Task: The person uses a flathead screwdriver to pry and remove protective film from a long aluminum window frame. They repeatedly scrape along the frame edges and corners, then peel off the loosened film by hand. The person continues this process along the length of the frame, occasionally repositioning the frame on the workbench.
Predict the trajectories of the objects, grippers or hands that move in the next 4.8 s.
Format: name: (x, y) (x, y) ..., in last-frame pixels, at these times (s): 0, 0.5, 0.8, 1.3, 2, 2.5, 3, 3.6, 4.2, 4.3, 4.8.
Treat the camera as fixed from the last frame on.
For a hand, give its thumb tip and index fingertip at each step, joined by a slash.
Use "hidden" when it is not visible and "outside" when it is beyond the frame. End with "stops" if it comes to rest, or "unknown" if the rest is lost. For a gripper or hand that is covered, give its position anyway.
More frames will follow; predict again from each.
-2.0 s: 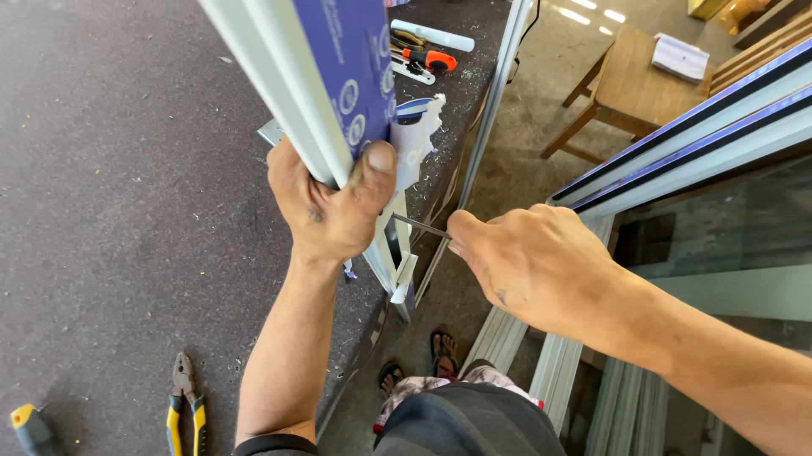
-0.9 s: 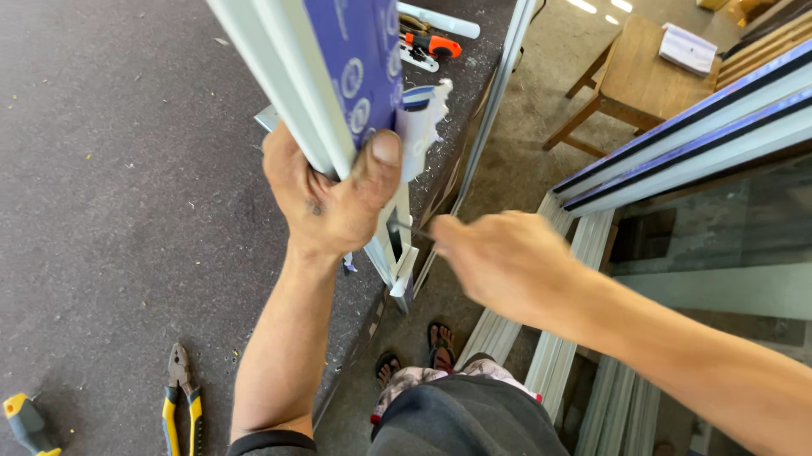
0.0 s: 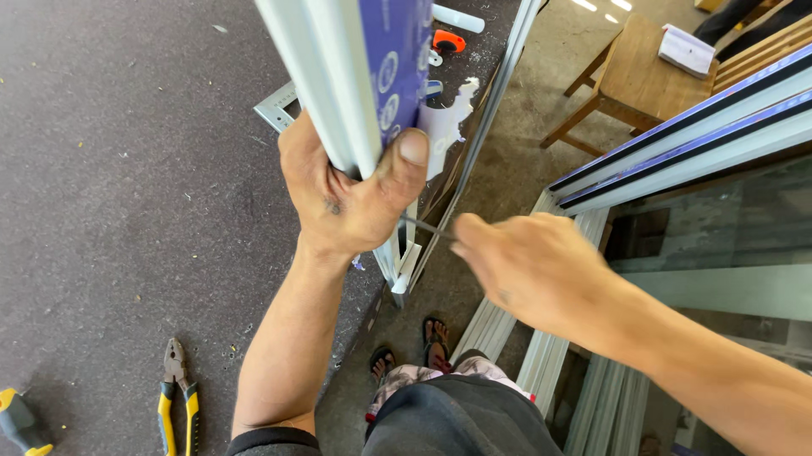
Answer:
long aluminum frame profile with purple film: (374, 124) (358, 112) (364, 123) (364, 127) (349, 138) (344, 169) (339, 195) (320, 178) (346, 131) (346, 126) (366, 115)
thin dark metal file tool: (429, 228) (401, 229) (405, 227) (401, 234) (410, 256) (425, 293) (417, 289) (401, 271) (420, 232) (425, 226) (427, 212)
left hand: (416, 146)/(396, 120) (390, 146)/(375, 118) (403, 146)/(384, 121) (399, 157)/(383, 132) (376, 149)/(341, 129) (354, 176)/(288, 98) (328, 211)/(284, 130) (324, 195)/(279, 133) (363, 153)/(334, 116) (365, 147)/(340, 118) (404, 139)/(377, 104)
right hand: (455, 253)/(480, 250) (422, 242)/(439, 239) (424, 242)/(447, 237) (425, 247)/(435, 240) (436, 272)/(453, 270) (454, 308)/(447, 306) (430, 297)/(419, 300) (420, 276)/(412, 278) (459, 243)/(440, 240) (468, 240)/(445, 227) (473, 235)/(444, 209)

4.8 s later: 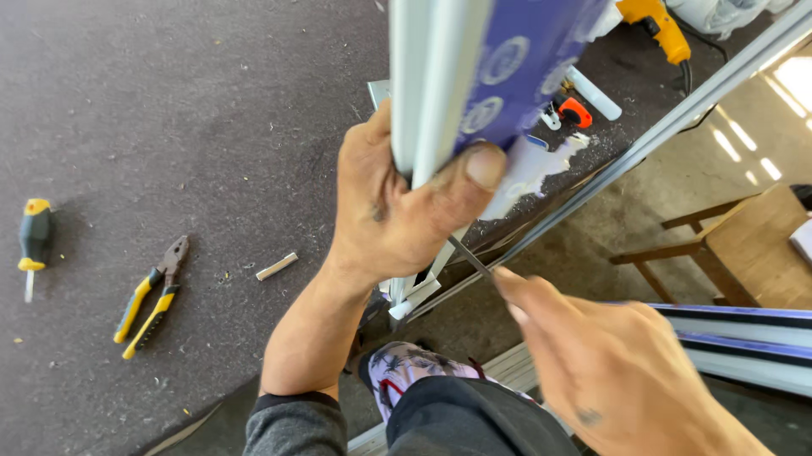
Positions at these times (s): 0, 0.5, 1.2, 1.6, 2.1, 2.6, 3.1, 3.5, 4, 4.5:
long aluminum frame profile with purple film: (469, 127) (475, 113) (524, 136) (529, 140) (517, 145) (513, 149) (502, 144) (508, 146) (506, 138) (499, 138)
thin dark metal file tool: (475, 261) (445, 265) (443, 309) (466, 306) (437, 322) (446, 313) (459, 307) (465, 307) (466, 300) (443, 310)
left hand: (497, 170)/(486, 124) (503, 152)/(491, 112) (559, 204)/(535, 85) (571, 204)/(541, 81) (565, 207)/(525, 79) (556, 204)/(527, 83) (543, 196)/(526, 91) (545, 200)/(531, 84) (539, 194)/(538, 114) (535, 192)/(538, 105)
right hand: (510, 313)/(494, 269) (470, 290)/(460, 262) (464, 324)/(466, 309) (464, 332)/(462, 321) (454, 339)/(452, 329) (451, 337)/(450, 329) (451, 339)/(447, 332) (457, 333)/(456, 328) (460, 333)/(455, 328) (462, 327)/(456, 328)

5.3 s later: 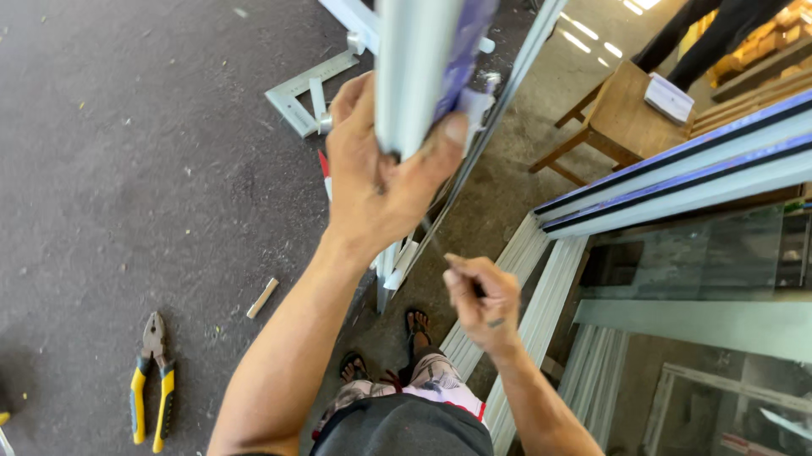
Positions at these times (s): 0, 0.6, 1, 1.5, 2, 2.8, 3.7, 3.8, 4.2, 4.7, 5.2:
long aluminum frame profile with purple film: (421, 111) (337, 148) (299, 192) (232, 308) (296, 335) (351, 275) (358, 137) (358, 137) (375, 125) (369, 145) (379, 127)
thin dark metal file tool: (439, 248) (390, 263) (438, 187) (396, 164) stops
white window latch: (415, 55) (415, 55) (415, 55) (415, 55) (415, 55) (399, 54) (447, 190) (453, 221) (394, 226) (392, 230) (395, 220)
left hand: (467, 132)/(436, 81) (322, 179)/(306, 196) (334, 229)/(281, 181) (336, 308)/(335, 327) (235, 312)/(224, 331) (457, 254)/(432, 251) (465, 204)/(428, 187) (456, 216)/(425, 203) (404, 239)/(384, 236) (399, 237)/(385, 244) (404, 231)/(389, 238)
right hand: (451, 283)/(445, 278) (417, 294)/(411, 283) (454, 213)/(448, 202) (403, 157)/(399, 126) (468, 278)/(474, 286) (410, 82)/(414, 64) (467, 190)/(446, 200) (462, 213)/(442, 231) (411, 261)/(403, 241) (399, 259)/(397, 242) (399, 252)/(399, 239)

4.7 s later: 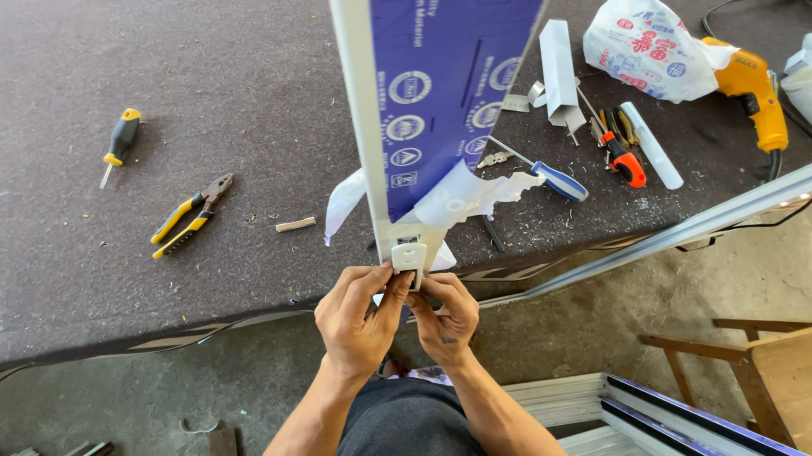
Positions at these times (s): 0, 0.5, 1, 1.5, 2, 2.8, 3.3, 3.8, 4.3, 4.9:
long aluminum frame profile with purple film: (419, 177) (443, 170) (480, 194) (466, 213) (474, 194) (469, 194) (471, 193) (464, 192) (477, 168) (358, 201)
white window latch: (407, 263) (419, 258) (448, 264) (444, 271) (428, 266) (424, 266) (428, 264) (426, 264) (421, 265) (411, 278)
left hand: (407, 274)/(388, 269) (418, 273)/(397, 267) (428, 298)/(378, 255) (442, 291)/(407, 245) (444, 289)/(406, 241) (443, 287)/(405, 238) (442, 281)/(404, 242) (441, 282)/(406, 246) (431, 274)/(406, 241) (412, 292)/(402, 262)
right hand: (407, 293)/(416, 279) (415, 289)/(423, 278) (457, 275)/(466, 269) (465, 276)/(476, 261) (491, 254)/(522, 239) (488, 251)/(514, 233) (492, 251)/(519, 232) (480, 256)/(506, 237) (438, 263)/(488, 207) (380, 293)/(434, 220)

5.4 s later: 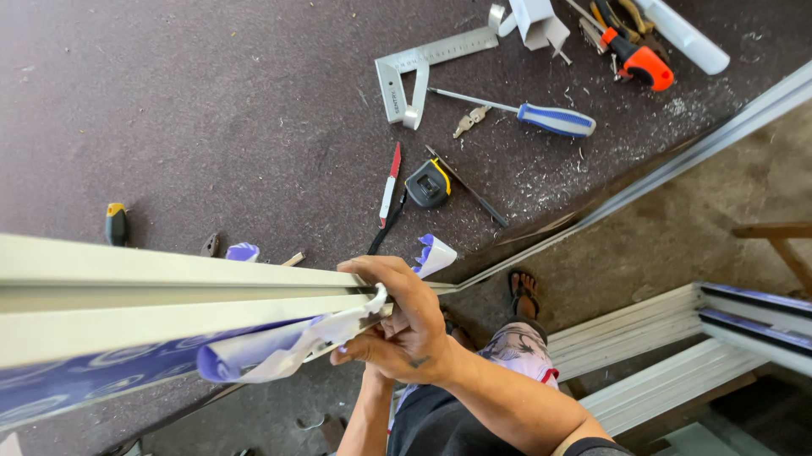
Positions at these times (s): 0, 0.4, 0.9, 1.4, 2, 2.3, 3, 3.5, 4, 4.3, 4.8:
long aluminum frame profile with purple film: (235, 310) (219, 309) (404, 194) (418, 202) (426, 207) (429, 216) (448, 184) (453, 161) (371, 209) (365, 198) (327, 261)
thin dark metal file tool: (467, 186) (467, 186) hidden hidden hidden hidden hidden hidden hidden (488, 194) (473, 330)
white window latch: (332, 342) (342, 325) (385, 301) (375, 304) (379, 305) (375, 311) (397, 343) (501, 270) (505, 176) stops
left hand: (365, 311)/(384, 282) (364, 315)/(386, 288) (413, 285)/(389, 266) (434, 278)/(399, 263) (432, 282)/(392, 262) (432, 283)/(388, 265) (430, 285)/(381, 261) (439, 270)/(377, 253) (431, 272)/(367, 254) (370, 314)/(323, 261) (188, 289)/(225, 132)
right hand: (335, 362)/(360, 266) (341, 352)/(359, 270) (404, 302)/(409, 279) (397, 289)/(423, 264) (442, 268)/(461, 243) (443, 269)/(468, 252) (504, 334)/(520, 312) (559, 182)/(566, 157) (465, 130)/(460, 115) (482, 174)/(483, 171) (496, 356)/(497, 334)

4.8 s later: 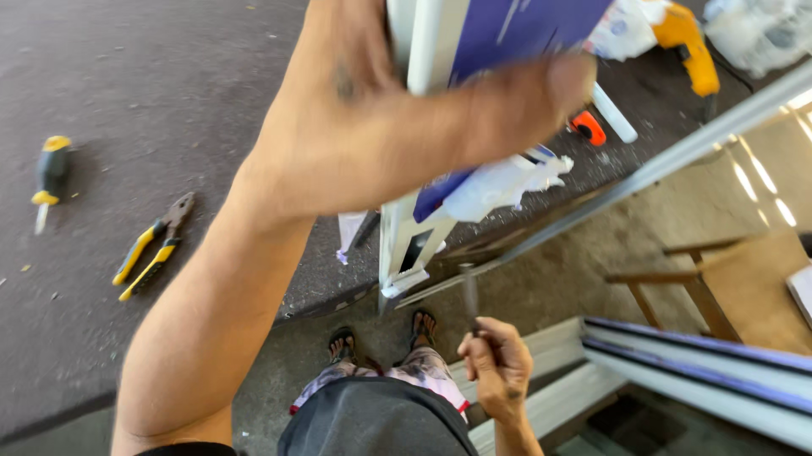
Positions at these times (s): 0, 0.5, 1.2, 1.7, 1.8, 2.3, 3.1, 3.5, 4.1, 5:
long aluminum frame profile with purple film: (444, 177) (412, 171) (346, 165) (341, 175) (346, 171) (383, 180) (400, 179) (415, 181) (456, 128) (527, 105)
thin dark metal file tool: (471, 301) (414, 297) (399, 291) (407, 297) (399, 288) (414, 293) (408, 293) (413, 297) (421, 294) (440, 289)
left hand: (559, 82)/(527, 17) (398, 88)/(408, 34) (371, 139)/(383, 86) (348, 147)/(357, 101) (338, 148)/(350, 99) (328, 151)/(349, 106) (397, 157)/(424, 66) (395, 198)/(381, 135) (509, 132)/(480, 126) (562, 128)/(587, 32)
right hand: (475, 336)/(478, 316) (417, 333)/(422, 317) (405, 325)/(405, 317) (405, 318)/(406, 315) (405, 319)/(408, 318) (417, 311)/(420, 313) (414, 315)/(419, 315) (420, 308)/(423, 311) (433, 313)/(433, 309) (455, 306)/(455, 305)

